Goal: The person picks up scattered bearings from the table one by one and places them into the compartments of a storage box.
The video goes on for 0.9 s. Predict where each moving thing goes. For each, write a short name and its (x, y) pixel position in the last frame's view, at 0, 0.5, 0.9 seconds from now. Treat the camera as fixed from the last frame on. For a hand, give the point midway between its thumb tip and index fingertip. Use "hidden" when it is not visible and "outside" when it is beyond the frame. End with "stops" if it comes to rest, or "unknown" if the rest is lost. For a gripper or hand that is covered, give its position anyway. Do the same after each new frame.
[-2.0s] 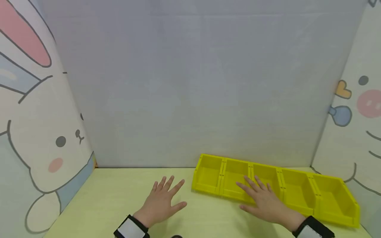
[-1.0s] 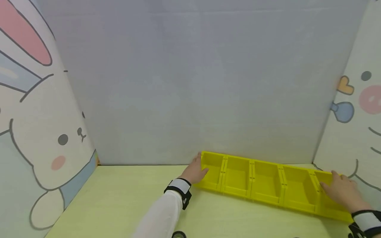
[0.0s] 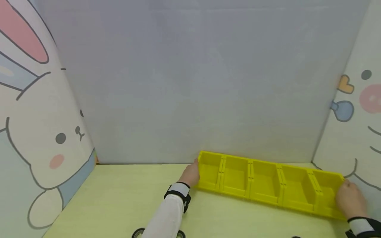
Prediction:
yellow five-compartment storage box: (265, 182) (260, 184) (252, 186)
left hand: (192, 160) (186, 162) (179, 165)

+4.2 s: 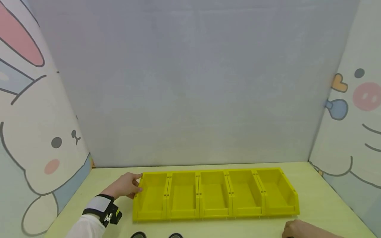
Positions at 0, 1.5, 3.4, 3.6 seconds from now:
black and silver ring bearing: (290, 237) (242, 180) (270, 191) (271, 193)
right hand: (268, 233) (231, 178) (250, 181) (252, 176)

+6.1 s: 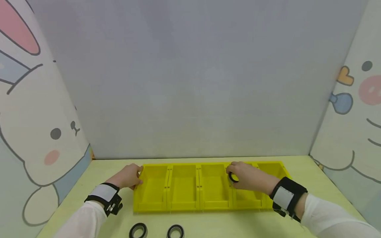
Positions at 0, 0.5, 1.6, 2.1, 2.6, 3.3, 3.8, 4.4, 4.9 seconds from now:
black and silver ring bearing: (235, 177) (235, 168) (238, 183) (241, 185) stops
right hand: (221, 173) (224, 167) (226, 174) (216, 166) (216, 213) (216, 235) outside (198, 224) (197, 235)

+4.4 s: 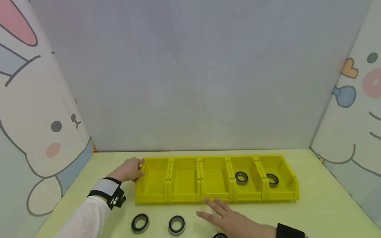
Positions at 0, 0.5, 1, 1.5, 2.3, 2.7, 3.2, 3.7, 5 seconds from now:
black and silver ring bearing: (220, 236) (217, 236) (214, 236) (215, 234) (211, 174) (210, 176) (209, 179) (213, 180) (213, 180)
right hand: (198, 216) (198, 226) (203, 233) (205, 227) (203, 172) (203, 173) (202, 177) (196, 160) (165, 219)

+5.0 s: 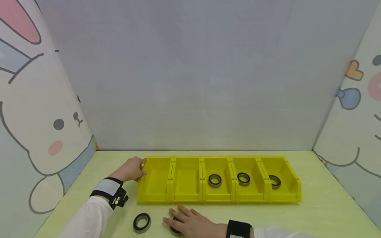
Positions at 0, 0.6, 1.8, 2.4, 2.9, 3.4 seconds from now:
black and silver ring bearing: (177, 225) (176, 225) (181, 180) (183, 174) (182, 178) (183, 179)
right hand: (167, 219) (168, 219) (175, 179) (180, 171) (179, 177) (179, 177)

